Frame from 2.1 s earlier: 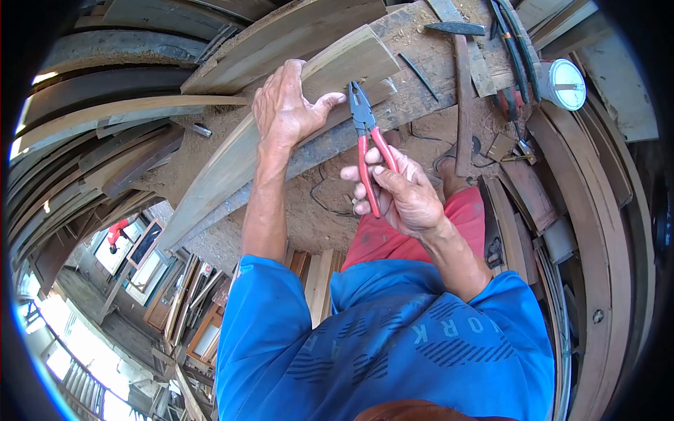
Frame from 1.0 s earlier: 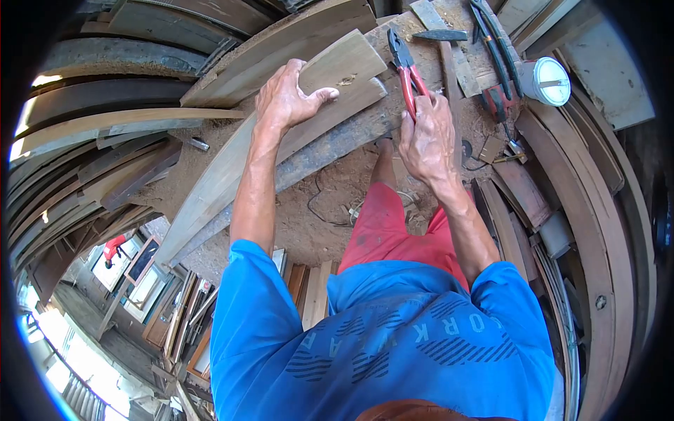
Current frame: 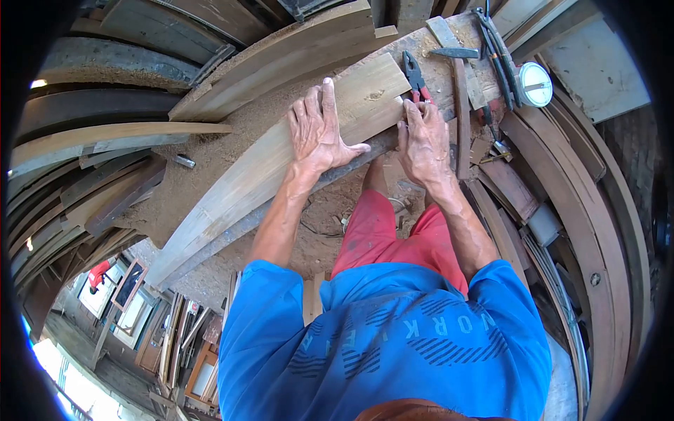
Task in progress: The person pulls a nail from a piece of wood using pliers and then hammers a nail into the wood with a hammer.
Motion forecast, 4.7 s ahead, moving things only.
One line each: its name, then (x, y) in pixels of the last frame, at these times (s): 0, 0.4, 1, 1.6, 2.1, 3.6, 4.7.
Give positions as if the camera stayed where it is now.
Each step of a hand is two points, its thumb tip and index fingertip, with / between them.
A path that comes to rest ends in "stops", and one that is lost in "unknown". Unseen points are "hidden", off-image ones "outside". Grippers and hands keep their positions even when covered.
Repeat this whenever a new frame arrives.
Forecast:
red-handled pliers: (418, 87) (426, 104) stops
wooden-handled hammer: (461, 95) (461, 95) (461, 93) (470, 95) (499, 76) (419, 78) (468, 189)
long pale wooden plank with notched end: (269, 171) (279, 172) (282, 166) (282, 172) (298, 185) (298, 192) (303, 206)
long dark metal nail (punch): (424, 96) (424, 96) (424, 96) (424, 96) (424, 96) (389, 192) (373, 122)
left hand: (361, 148)/(332, 77) (366, 158)/(374, 108) (370, 156)/(369, 112) (369, 158)/(374, 102) (382, 176)/(394, 130) (397, 199)/(400, 196) (377, 134)/(373, 129)
right hand: (403, 125)/(406, 103) (454, 120)/(468, 103) (458, 121)/(476, 101) (455, 122)/(468, 122) (489, 102)/(500, 100) (419, 115)/(426, 102) (458, 205)/(464, 195)

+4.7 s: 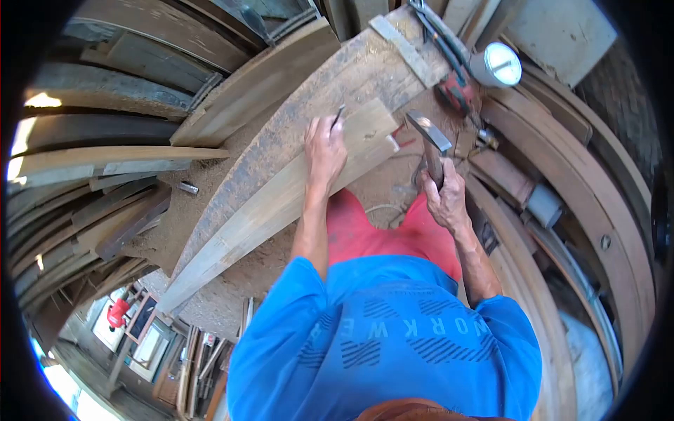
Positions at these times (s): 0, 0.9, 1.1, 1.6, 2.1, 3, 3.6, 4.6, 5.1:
wooden-handled hammer: (433, 158) (398, 182) (392, 173) (402, 173) (428, 185) (421, 174) (402, 158) (416, 153) (414, 143)
long pale wooden plank with notched end: (282, 195) (315, 188) stops
long dark metal nail (punch): (337, 117) (357, 113) (346, 110) (345, 108) (360, 127) (359, 129) (361, 131) (355, 134) (352, 135)
left hand: (338, 124)/(336, 121) (364, 140)/(348, 124) (353, 127)/(345, 119) (344, 114)/(345, 110) (365, 135)/(366, 132) (364, 137)/(365, 133) (365, 139)/(365, 135) (353, 133)/(356, 129) (355, 135)/(356, 133)
right hand: (425, 174)/(430, 164) (386, 194)/(397, 192) (386, 189)/(402, 172) (392, 190)/(409, 172) (407, 199)/(426, 183) (405, 192)/(425, 178) (399, 183)/(415, 154) (411, 176)/(424, 148) (412, 167)/(421, 133)

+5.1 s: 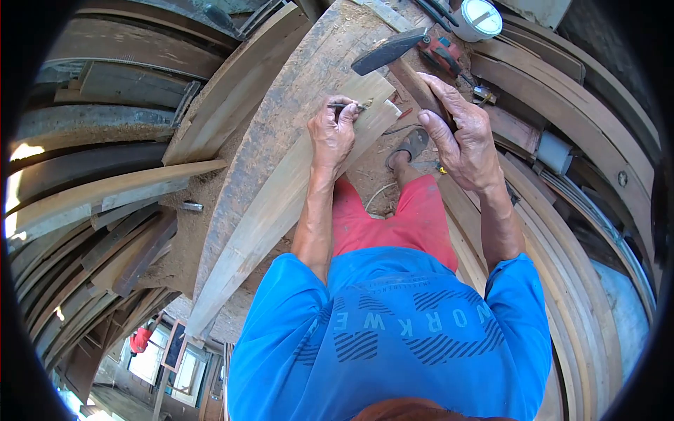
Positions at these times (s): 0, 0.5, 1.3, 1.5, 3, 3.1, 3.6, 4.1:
wooden-handled hammer: (417, 87) (367, 101) (359, 107) (360, 106) (429, 130) (430, 131) (383, 113) (367, 107)
long pale wooden plank with notched end: (286, 189) (286, 189) (286, 189) (286, 189) (309, 194) (306, 191) (295, 174) (281, 164)
long dark metal nail (punch): (347, 106) hidden hidden hidden (360, 165) (356, 160) (292, 102) hidden
left hand: (349, 105)/(350, 103) (358, 108)/(355, 102) (357, 111)/(357, 103) (356, 114)/(360, 104) (357, 189)/(347, 165) (352, 183)/(343, 153) (316, 136)/(286, 115) (306, 107)/(279, 94)
right hand: (421, 114)/(422, 75) (405, 118)/(373, 87) (401, 127)/(368, 94) (406, 131)/(376, 94) (409, 123)/(411, 129) (415, 119)/(410, 125) (364, 100)/(366, 108) (350, 93)/(354, 104)

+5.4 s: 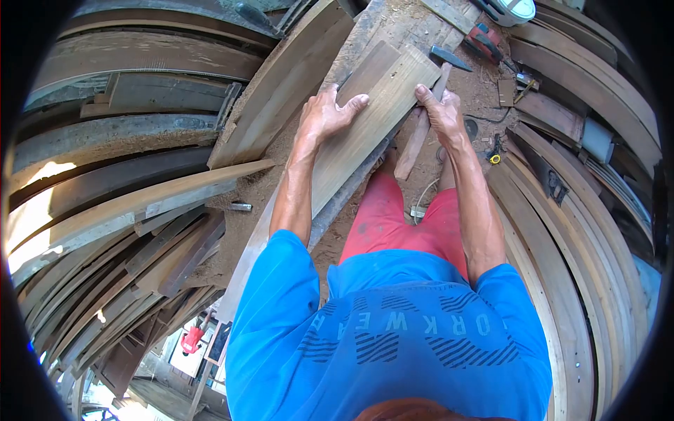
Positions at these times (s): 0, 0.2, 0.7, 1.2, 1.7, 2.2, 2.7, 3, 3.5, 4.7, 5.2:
wooden-handled hammer: (432, 103) (433, 101) (426, 96) (458, 101) (457, 110) (477, 101) (493, 64) (501, 71) (489, 71) (461, 64) (508, 46)
long pale wooden plank with notched end: (329, 171) (330, 165) (323, 168) (320, 184) (329, 181) (313, 170) (341, 147) stops
long dark metal nail (punch): hidden hidden (331, 89) (370, 117) (406, 141) (380, 97) (353, 58) (370, 53) (350, 101) hidden (375, 42)
left hand: (368, 100)/(333, 87) (369, 101)/(334, 88) (354, 116)/(322, 104) (376, 132)/(357, 100) (408, 152)/(386, 115) (375, 127)/(372, 108) (368, 60)/(367, 54) (380, 58)/(378, 54) (355, 102)/(354, 98) (411, 97)/(413, 91) (385, 50)/(380, 51)
right hand: (416, 86)/(415, 95) (417, 86)/(415, 95) (406, 78)/(407, 89) (453, 71)/(436, 76) (440, 80)/(434, 89) (453, 100)/(455, 113) (488, 83)/(481, 55) (503, 93)/(493, 64) (490, 95)/(482, 69) (471, 86)/(459, 69) (512, 83)/(514, 37)

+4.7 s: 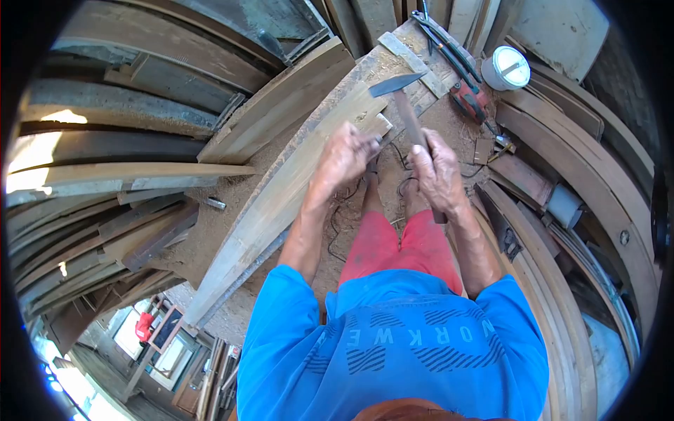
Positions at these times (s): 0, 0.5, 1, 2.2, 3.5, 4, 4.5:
wooden-handled hammer: (413, 128) (446, 121) (403, 113) (408, 115) (358, 73) (356, 67) (427, 109)
long dark metal nail (punch): hidden (356, 95) (366, 101) (367, 102) hidden (356, 108) (337, 98)
left hand: (372, 146)/(375, 141) (362, 104)/(358, 104) (352, 113)/(358, 111) (364, 108)/(359, 105) (356, 100)/(362, 99) (354, 91)/(360, 88) (344, 106)/(343, 106)
right hand: (415, 147)/(412, 131) (439, 151)/(455, 113) (414, 143)/(417, 108) (422, 128)/(428, 99) (354, 86)/(366, 78) (346, 80)/(364, 73) (409, 118)/(419, 127)

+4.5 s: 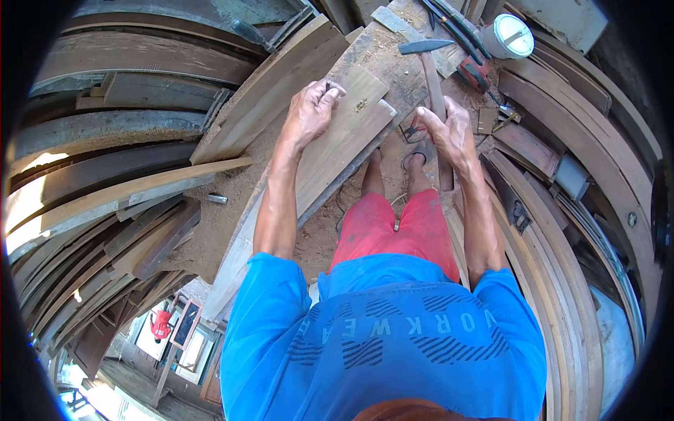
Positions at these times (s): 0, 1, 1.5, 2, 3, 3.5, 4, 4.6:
wooden-handled hammer: (436, 95) (451, 126) (419, 100) (478, 97) (432, 116) (425, 84) (410, 97) (411, 89)
long dark metal nail (punch): (332, 87) (361, 80) (370, 87) (376, 90) (338, 107) (346, 100) (357, 100) (359, 94)
left hand: (341, 95)/(340, 94) (369, 85)/(361, 87) (375, 90)/(369, 91) (378, 97)/(370, 93) (338, 102)/(340, 101) (354, 103)/(351, 101) (355, 102)/(359, 98) (360, 97)/(358, 95)
right hand: (417, 107)/(427, 114) (441, 147)/(439, 135) (437, 119)/(437, 83) (457, 118)/(462, 83) (427, 138)/(431, 107) (437, 111)/(428, 71) (429, 119)/(420, 86) (427, 105)/(415, 75)

